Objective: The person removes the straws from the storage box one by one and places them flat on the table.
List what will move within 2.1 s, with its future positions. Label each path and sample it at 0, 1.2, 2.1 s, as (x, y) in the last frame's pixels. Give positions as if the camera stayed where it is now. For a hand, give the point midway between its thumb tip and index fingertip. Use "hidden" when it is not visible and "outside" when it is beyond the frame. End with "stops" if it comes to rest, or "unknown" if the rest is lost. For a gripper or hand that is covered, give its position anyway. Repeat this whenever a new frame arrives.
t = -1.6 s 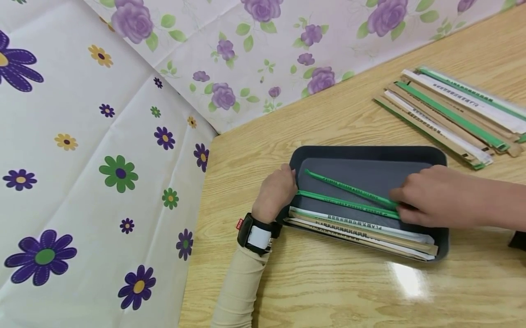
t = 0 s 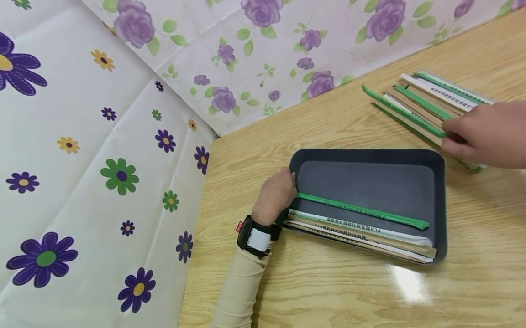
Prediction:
green wrapped straw: (416, 118) (434, 125) (434, 125)
right hand: (442, 141) (452, 141) (395, 217)

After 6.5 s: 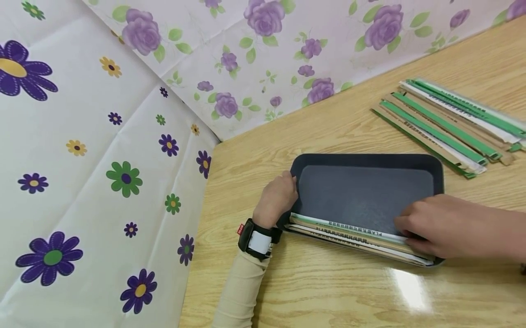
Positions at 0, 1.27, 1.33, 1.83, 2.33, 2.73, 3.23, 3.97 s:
white wrapped straw with green print: (362, 230) hidden hidden hidden (452, 111) stops
green and brown wrapped straws: (362, 238) (362, 238) (362, 238) (362, 238) (362, 238) (362, 238) (362, 233) (371, 185)

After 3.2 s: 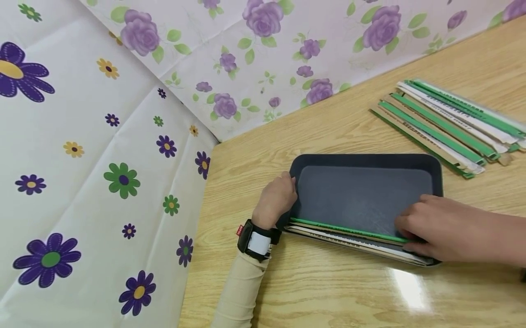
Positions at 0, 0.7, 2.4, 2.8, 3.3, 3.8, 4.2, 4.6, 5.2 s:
green and brown wrapped straws: (362, 233) (371, 186) (440, 119) stops
white wrapped straw: (359, 243) (359, 243) (359, 243) (359, 243) (360, 235) (363, 226) (365, 207) (371, 182) (401, 140)
brown wrapped straw: (358, 247) (358, 247) (358, 247) (358, 247) (359, 240) (363, 227) stops
right hand: (400, 244) (413, 204) unknown

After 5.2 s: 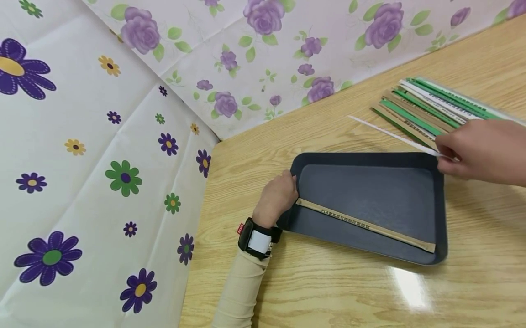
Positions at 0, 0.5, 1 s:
white wrapped straw: (403, 139) (431, 120) hidden
right hand: (436, 161) (452, 140) unknown

